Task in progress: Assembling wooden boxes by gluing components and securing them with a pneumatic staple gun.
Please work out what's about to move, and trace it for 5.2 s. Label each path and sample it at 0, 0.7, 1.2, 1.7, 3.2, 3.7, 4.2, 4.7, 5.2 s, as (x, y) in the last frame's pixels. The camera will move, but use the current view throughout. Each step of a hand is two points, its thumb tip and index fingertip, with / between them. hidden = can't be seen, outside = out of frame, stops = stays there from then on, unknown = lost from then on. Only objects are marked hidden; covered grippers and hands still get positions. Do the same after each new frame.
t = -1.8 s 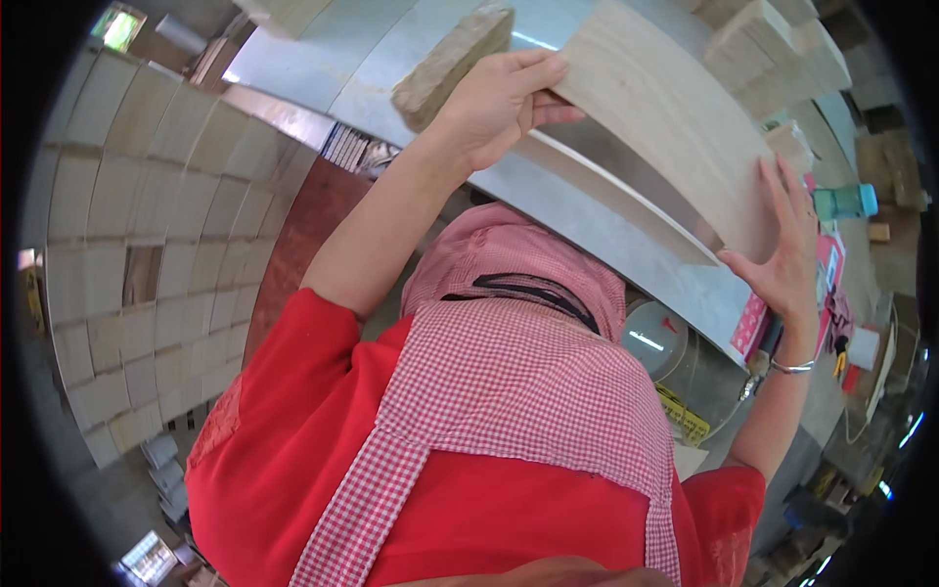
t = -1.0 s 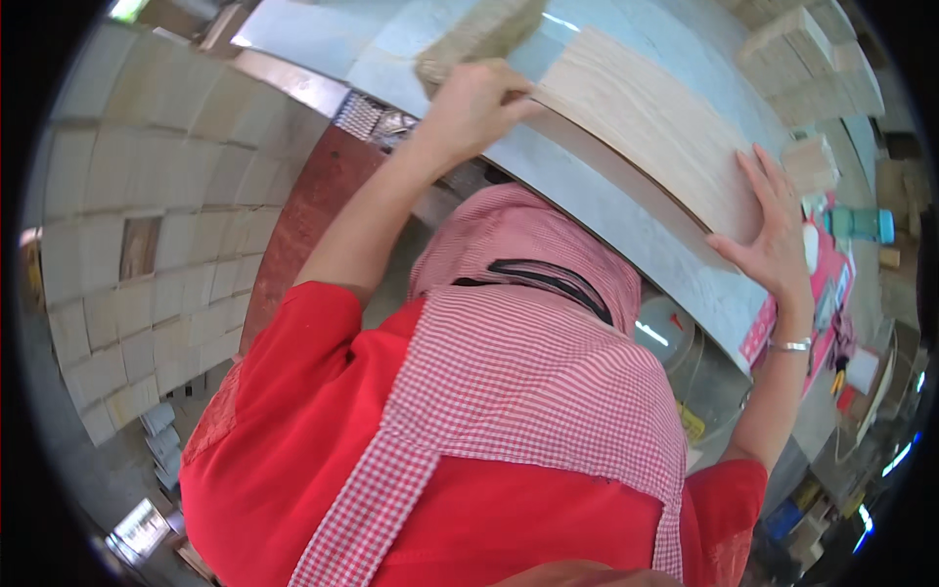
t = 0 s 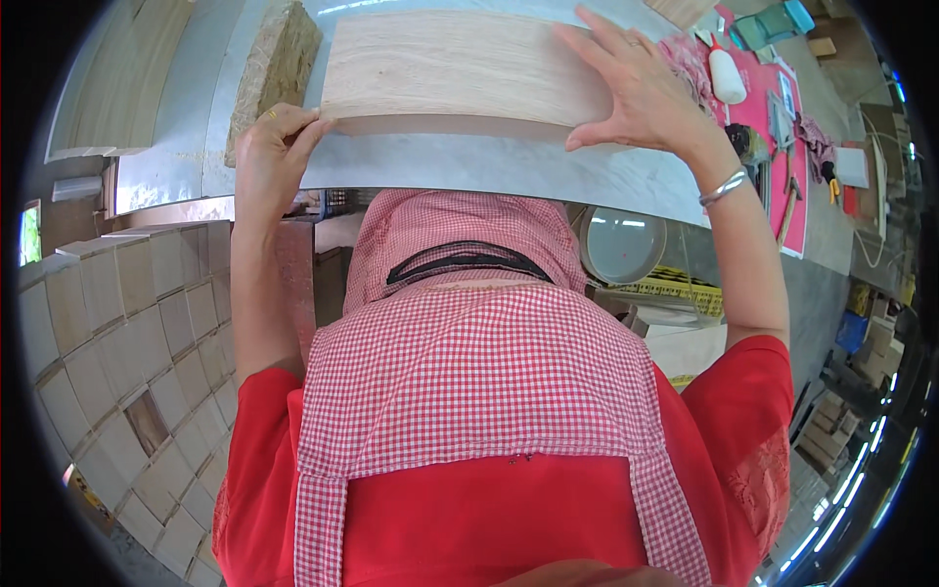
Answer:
thin wooden panel: (477, 68) (484, 69) (517, 65) (526, 59) (514, 51) (491, 56) (488, 53) (482, 57) (481, 59)
wooden box frame: (469, 126) (469, 126) (469, 126) (469, 126) (507, 116) (538, 123) (387, 132) stops
yellow pneumatic staple gun: (751, 158) (751, 158) (751, 158) (751, 158) (751, 158) (745, 159) (768, 167) (752, 156) (753, 155)
left hand: (324, 122)/(317, 113) (317, 128)/(310, 120) (322, 131)/(316, 131) (323, 126)/(309, 120) (609, 112)/(603, 63) (624, 116)/(617, 57) (626, 101)/(613, 34) (638, 119)/(630, 59) (632, 115)/(619, 53)
right hand: (578, 118)/(567, 29) (645, 148)/(650, 142) (647, 138)/(653, 144) (639, 127)/(648, 135) (646, 140)/(654, 135) (738, 192)/(761, 181) (758, 193)/(764, 195) (733, 194)/(745, 202) (732, 191)/(744, 208)

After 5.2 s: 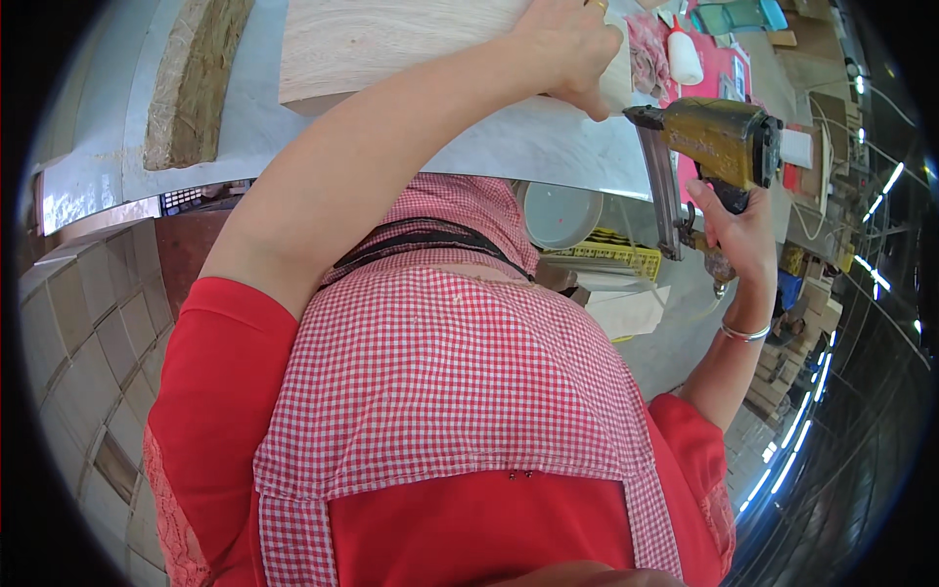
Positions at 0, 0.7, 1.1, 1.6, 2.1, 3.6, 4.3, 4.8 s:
thin wooden panel: (433, 26) (501, 38) (517, 40) (489, 39) (564, 35) (616, 48) (619, 63) (618, 67)
wooden box frame: (323, 104) (479, 104) (496, 106) (467, 119) (527, 134) (564, 72) (568, 88) (569, 90)
yellow pneumatic staple gun: (712, 147) (697, 136) (703, 135) (707, 130) (702, 133) (752, 198) (756, 177) (754, 176)
left hand: (592, 96)/(586, 32) (407, 83)/outside (421, 83)/(407, 4) (375, 97)/(365, 11) (501, 88)/(490, 2) outside stops
right hand: (689, 180)/(698, 195) (677, 170)/(682, 159) (674, 169)/(682, 176) (683, 174)/(694, 161) (683, 191)/(683, 156) (740, 229)/(747, 212) (743, 206)/(748, 190) (742, 205)/(744, 192)

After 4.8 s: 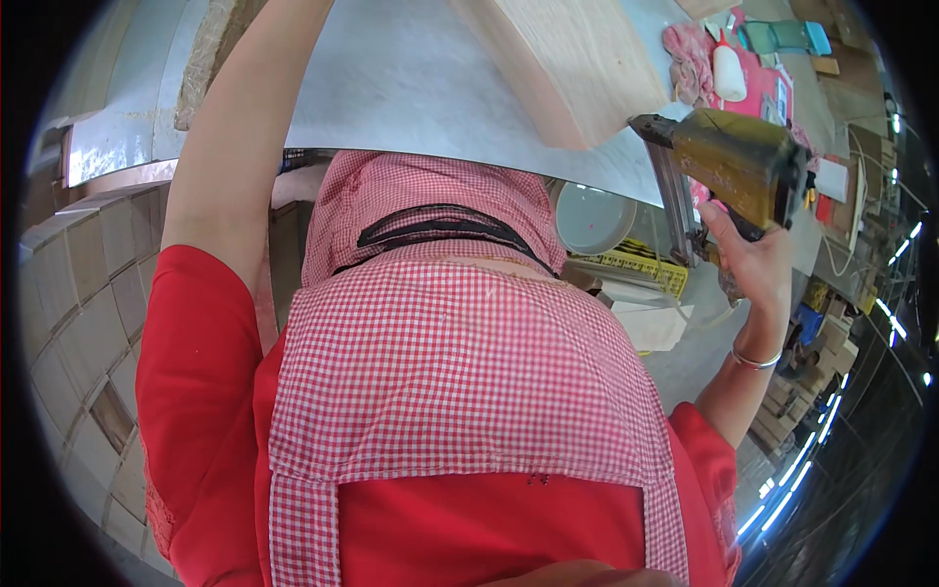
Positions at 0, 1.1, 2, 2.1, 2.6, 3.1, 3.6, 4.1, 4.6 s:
thin wooden panel: (581, 51) (534, 40) (534, 47) (552, 47) (582, 53) (548, 56) (504, 36) (494, 40) (497, 32)
wooden box frame: (521, 76) (540, 105) (532, 104) (552, 110) (577, 112) (491, 93) (410, 84) (416, 86) (425, 82)
yellow pneumatic staple gun: (726, 169) (754, 164) (754, 173) (753, 171) (728, 159) (734, 160) (626, 138) (619, 142) (626, 128)
left hand: outside (477, 81)/(498, 0) (498, 88)/(494, 11) (517, 96)/(511, 18) (550, 101)/(546, 27) (500, 102)/outside (447, 131)/outside (445, 128)/outside (460, 126)/outside
right hand: (705, 203)/(716, 190) (731, 191)/(739, 211) (728, 193)/(734, 207) (722, 195)/(728, 205) (700, 187)/(707, 195) (697, 191)/(705, 196) (584, 203)/(612, 160) (567, 211)/(598, 170) (575, 196)/(606, 159)

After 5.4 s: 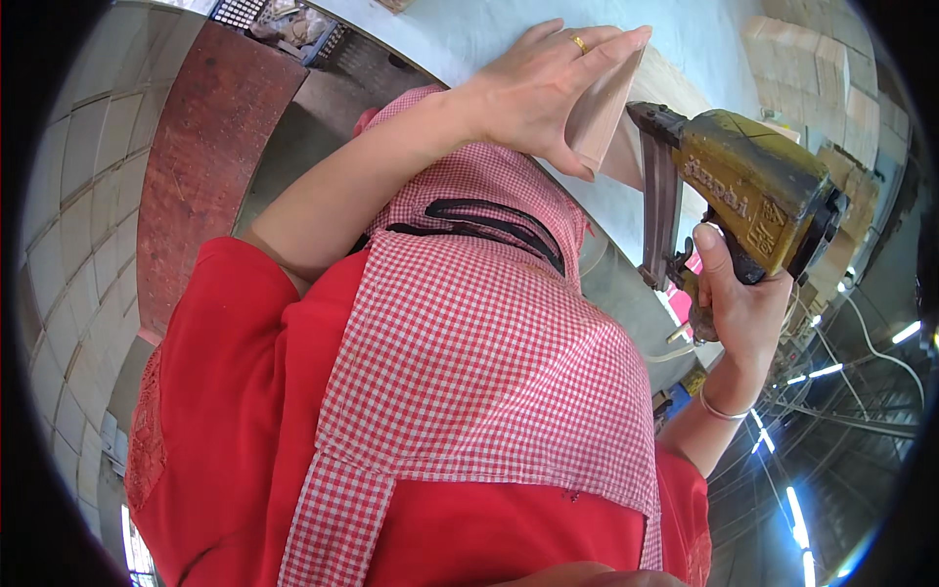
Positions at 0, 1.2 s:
thin wooden panel: (678, 91) (736, 63)
wooden box frame: (609, 129) (707, 133)
yellow pneumatic staple gun: (745, 194) (723, 284)
left hand: (583, 160)/(646, 31) outside/(601, 54)
right hand: (703, 222)/(714, 213) (697, 304)/(716, 305)

